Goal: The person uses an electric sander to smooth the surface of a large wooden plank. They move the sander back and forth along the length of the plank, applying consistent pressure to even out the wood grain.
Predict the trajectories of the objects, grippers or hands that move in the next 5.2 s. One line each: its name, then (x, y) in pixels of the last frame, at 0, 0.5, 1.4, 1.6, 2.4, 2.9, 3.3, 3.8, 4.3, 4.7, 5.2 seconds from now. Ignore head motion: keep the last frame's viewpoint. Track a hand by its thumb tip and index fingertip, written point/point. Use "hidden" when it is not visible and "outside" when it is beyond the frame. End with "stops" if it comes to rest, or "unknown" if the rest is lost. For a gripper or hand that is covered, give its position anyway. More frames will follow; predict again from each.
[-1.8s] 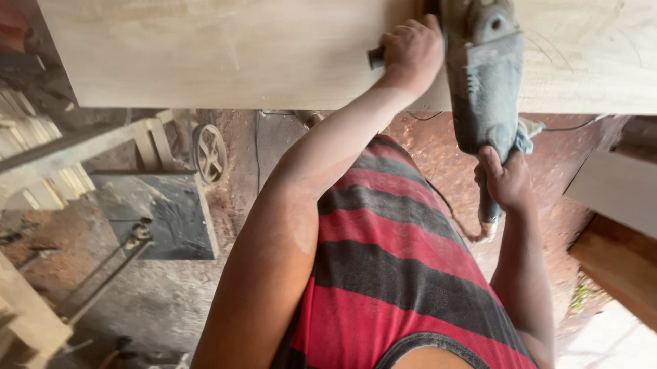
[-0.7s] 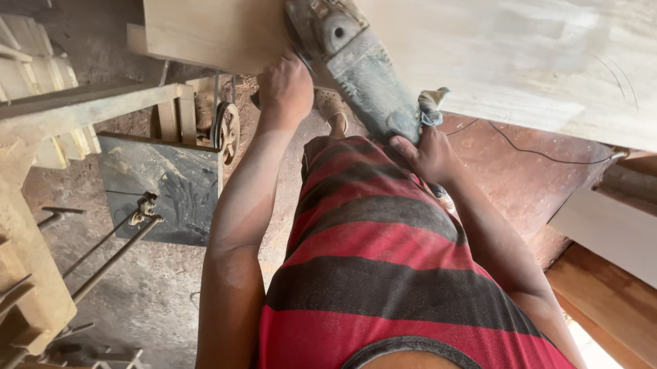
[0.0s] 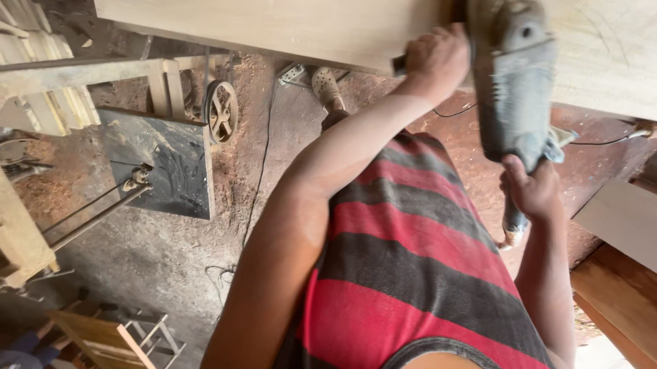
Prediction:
grey electric disc sander: (515, 90) (507, 108) (443, 92) (506, 116) (569, 144) (409, 99) (392, 69) (495, 82) (546, 94) (474, 92) (362, 73)
left hand: (456, 39)/(448, 38) (446, 68)/(451, 44) (388, 57)/(375, 41) (457, 77)/(449, 57) (534, 103)/(530, 74) (343, 68)/(340, 68) unknown
right hand: (509, 154)/(514, 164) (494, 169)/(495, 179) (448, 151)/(467, 146) (493, 174)/(502, 180) (542, 204)/(536, 214) (414, 160)/(429, 151) (395, 115)/(416, 107) (486, 148)/(497, 160) (521, 167)/(522, 176) (468, 162)/(476, 171) (383, 124)/(403, 120)

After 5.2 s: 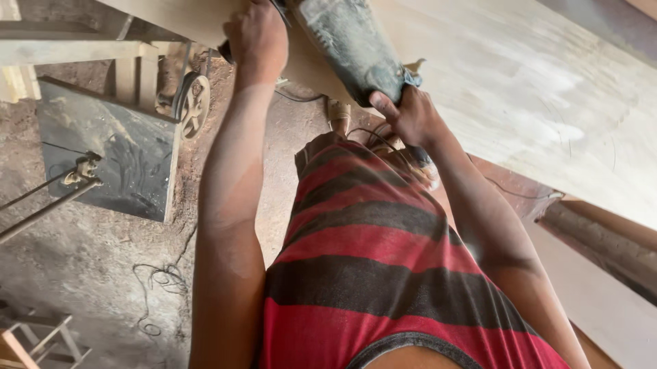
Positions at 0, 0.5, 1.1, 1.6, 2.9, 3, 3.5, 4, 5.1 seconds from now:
grey electric disc sander: (347, 39) (473, 61) (487, 75) (331, 47) (543, 117) (532, 115) (424, 97) (507, 141) (401, 115)
left hand: (275, 3)/(269, 7) (402, 14)/(395, 14) (433, 32)/(425, 34) (247, 17)/(245, 19) (508, 45)/(501, 50) (493, 55)/(485, 55) (364, 62)/(354, 53) (468, 88)/(460, 84) (333, 86)/(325, 88)
right hand: (374, 93)/(390, 92) (477, 121)/(479, 136) (484, 148)/(479, 162) (346, 108)/(360, 112) (521, 169)/(511, 191) (508, 174)/(499, 194) (432, 167)/(451, 167) (487, 195)/(483, 212) (417, 182)/(429, 173)

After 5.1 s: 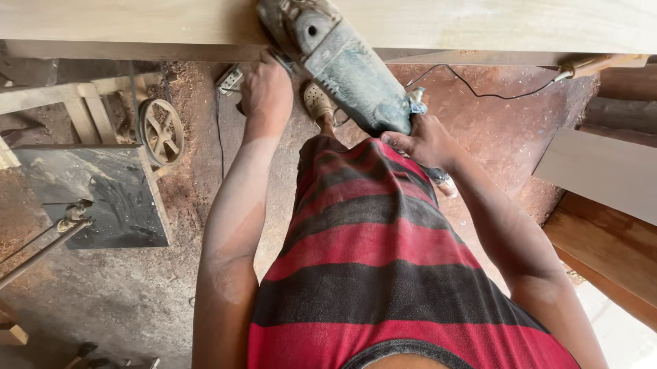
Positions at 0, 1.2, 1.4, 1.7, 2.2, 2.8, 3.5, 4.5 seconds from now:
grey electric disc sander: (351, 70) (504, 87) (457, 85) (385, 85) (482, 104) (558, 100) (395, 94) (467, 117)
left hand: (275, 62)/(271, 67) (442, 44)/(436, 43) (387, 53)/(381, 49) (316, 71)/(305, 65) (420, 79)/(410, 73) (504, 60)/(499, 59) (322, 83)/(316, 84) (395, 100)/(391, 98)
right hand: (384, 134)/(402, 122) (495, 153)/(495, 167) (463, 152)/(474, 163) (411, 147)/(433, 143) (487, 170)/(503, 177) (548, 169)/(539, 184) (425, 153)/(443, 158) (479, 176)/(494, 182)

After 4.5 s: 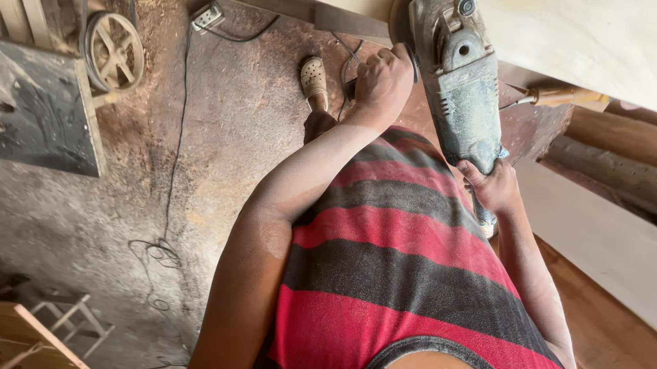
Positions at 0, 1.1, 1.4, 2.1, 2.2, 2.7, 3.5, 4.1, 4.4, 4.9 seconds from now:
grey electric disc sander: (464, 97) (473, 71) (408, 52) (403, 30) (441, 40) (510, 54) (470, 29) (310, 14) (282, 28) (359, 39)
left hand: (396, 62)/(392, 58) (412, 18)/(408, 16) (339, 9)/(332, 7) (319, 2)/(318, 5) (359, 9)/(356, 14) (441, 17)/(435, 19) (410, 3)/outside outside/(236, 3) unknown
right hand: (459, 163)/(471, 173) (457, 141)/(462, 149) (409, 127)/(425, 140) (425, 90)/(435, 100) (455, 102)/(462, 115) (514, 120)/(510, 141) (484, 109)/(477, 130) (341, 79)/(360, 95) (304, 72)/(335, 91) (381, 102)/(400, 121)

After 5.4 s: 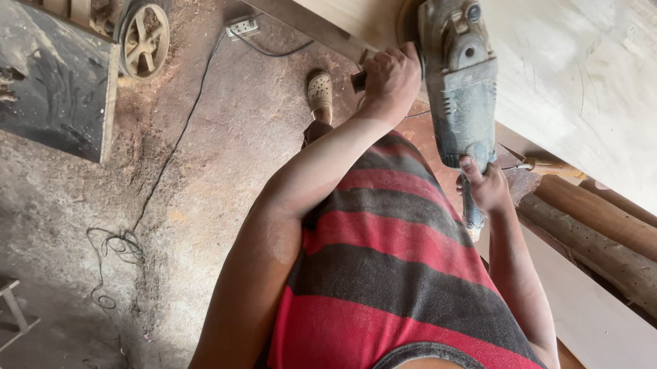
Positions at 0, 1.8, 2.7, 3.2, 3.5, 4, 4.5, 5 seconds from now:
grey electric disc sander: (464, 97) (374, 64) (411, 88) (422, 104) (344, 85) (413, 116) (474, 143) (421, 128)
left hand: (405, 58)/(398, 58) (309, 30)/(303, 31) unknown
right hand: (465, 157)/(464, 175) (397, 134)/(412, 125) (418, 130)/(424, 123) (419, 173)/(421, 167) (360, 134)/(378, 113) (412, 175)/(417, 172) (465, 198)/(459, 201) (418, 182)/(422, 181)

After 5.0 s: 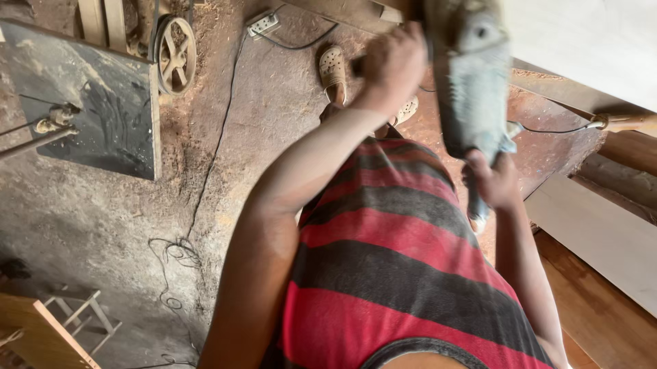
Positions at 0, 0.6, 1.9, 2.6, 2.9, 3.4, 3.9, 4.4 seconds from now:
grey electric disc sander: (472, 87) (503, 75) (508, 85) (499, 97) (419, 63) (530, 119) (588, 146) (483, 109)
left hand: (407, 40)/(402, 41) (442, 25)/(435, 24) (450, 37)/(438, 34) (442, 45)/(434, 43) (348, 22)/(339, 19) (480, 66)/(468, 69) (555, 90)/(552, 85) (427, 69)/(414, 57)
right hand: (473, 150)/(476, 149) (501, 142)/(496, 149) (506, 147)/(503, 154) (487, 158)/(485, 167) (433, 129)/(448, 118) (517, 177)/(514, 183) (557, 201)/(537, 204) (483, 171)/(493, 161)

